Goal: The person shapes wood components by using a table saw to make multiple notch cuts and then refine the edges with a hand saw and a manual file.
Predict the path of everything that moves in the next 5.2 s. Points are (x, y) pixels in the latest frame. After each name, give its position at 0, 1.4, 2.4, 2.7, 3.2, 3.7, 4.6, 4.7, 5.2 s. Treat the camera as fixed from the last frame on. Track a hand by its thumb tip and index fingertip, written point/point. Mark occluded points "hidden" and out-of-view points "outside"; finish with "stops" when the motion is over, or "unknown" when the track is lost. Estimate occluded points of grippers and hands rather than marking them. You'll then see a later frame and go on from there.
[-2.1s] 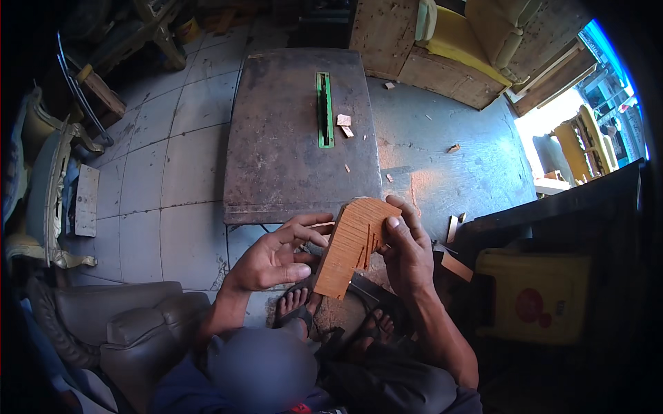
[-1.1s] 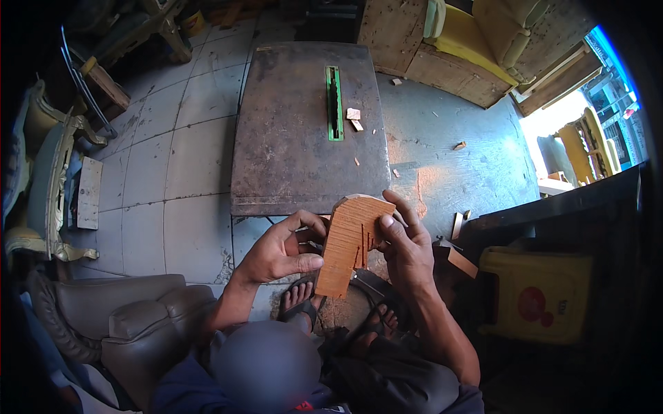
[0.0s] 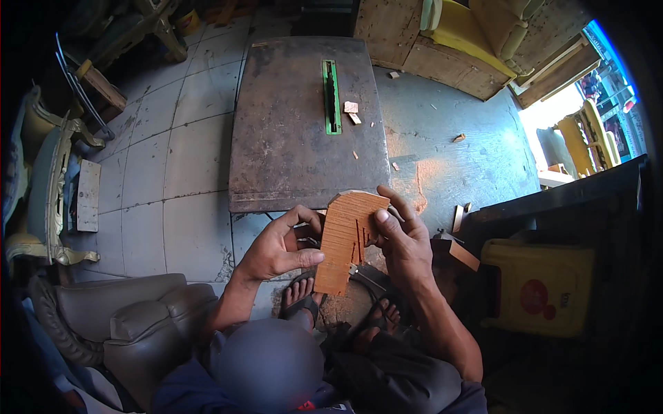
curved notched wood piece: (346, 237) (384, 270) (400, 250) (400, 251) (402, 250) (405, 249) (396, 218) (399, 221) (376, 268)
metal vise handle: (452, 235) (452, 235) (452, 235) (452, 235) (452, 235) (452, 235) (452, 235) (452, 235) (435, 234)
left hand: (322, 258)/(317, 231) (425, 204)/(409, 204) (373, 213)/(366, 221) (373, 215)/(365, 224) (375, 218)/(368, 225) (375, 219)/(369, 226) (369, 237)/(367, 213) (372, 239)/(371, 215) (362, 250)/(369, 236)
right hand: (381, 213)/(378, 190) (386, 260)/(367, 242) (411, 234)/(393, 219) (414, 233)/(396, 218) (416, 234)/(403, 217) (421, 231)/(408, 212) (473, 246)/(478, 237) (486, 255)/(487, 250) (445, 222)/(448, 240)

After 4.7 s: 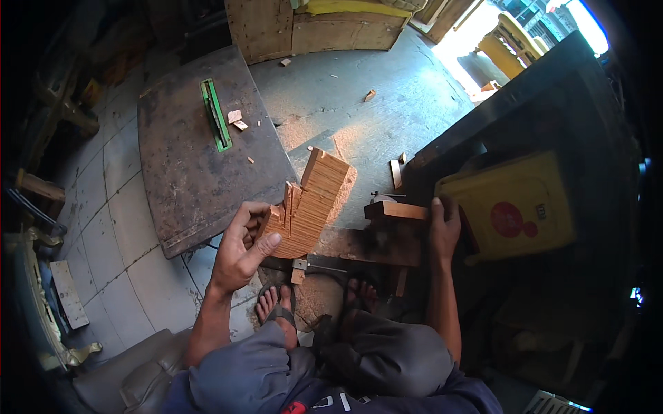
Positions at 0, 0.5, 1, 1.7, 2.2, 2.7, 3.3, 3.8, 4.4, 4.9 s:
curved notched wood piece: (307, 207) (323, 256) (318, 255) (318, 255) (318, 255) (322, 258) (387, 205) (379, 213) (385, 212) (384, 209)
plain orange wood block: (399, 211) (399, 211) (401, 212) (407, 212) (354, 140) (335, 170) stops
metal vise handle: (390, 195) (380, 198) (362, 204) (374, 207) (373, 201) (369, 202) (371, 200) (366, 200) (376, 193) (366, 197)
left hand: (283, 237)/(277, 213) (301, 244)/(303, 228) (397, 231)/(394, 203) (395, 233)/(403, 211) (350, 152)/(333, 144) (312, 255)/(312, 228) (375, 216)/(377, 190) (363, 223)/(371, 200) (370, 222)/(371, 198) (364, 218)/(364, 195)
right hand: (429, 201)/(431, 195) (381, 183)/(394, 199) (358, 188)/(367, 209) (366, 180)/(378, 210) (375, 194)/(369, 202) (370, 200)/(369, 206) (379, 198)/(377, 204) (376, 198)/(376, 203) (374, 173)/(375, 196) (365, 164)/(358, 195)

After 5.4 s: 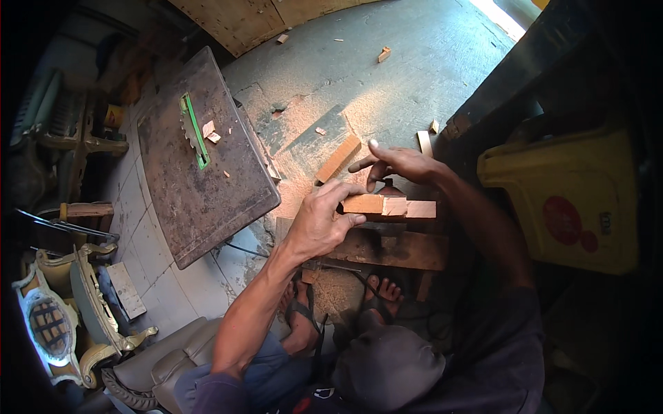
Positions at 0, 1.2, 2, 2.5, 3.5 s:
metal vise handle: (386, 180) (392, 179) stops
left hand: (361, 220)/(361, 191) (365, 227)/(365, 198) (362, 229)/(361, 201) (361, 231)/(360, 204) (358, 233)/(355, 204)
right hand: (375, 144)/(364, 176) (398, 172)/(395, 182) (383, 175)/(387, 182) (394, 156)/(408, 178) (386, 184)/(405, 189)

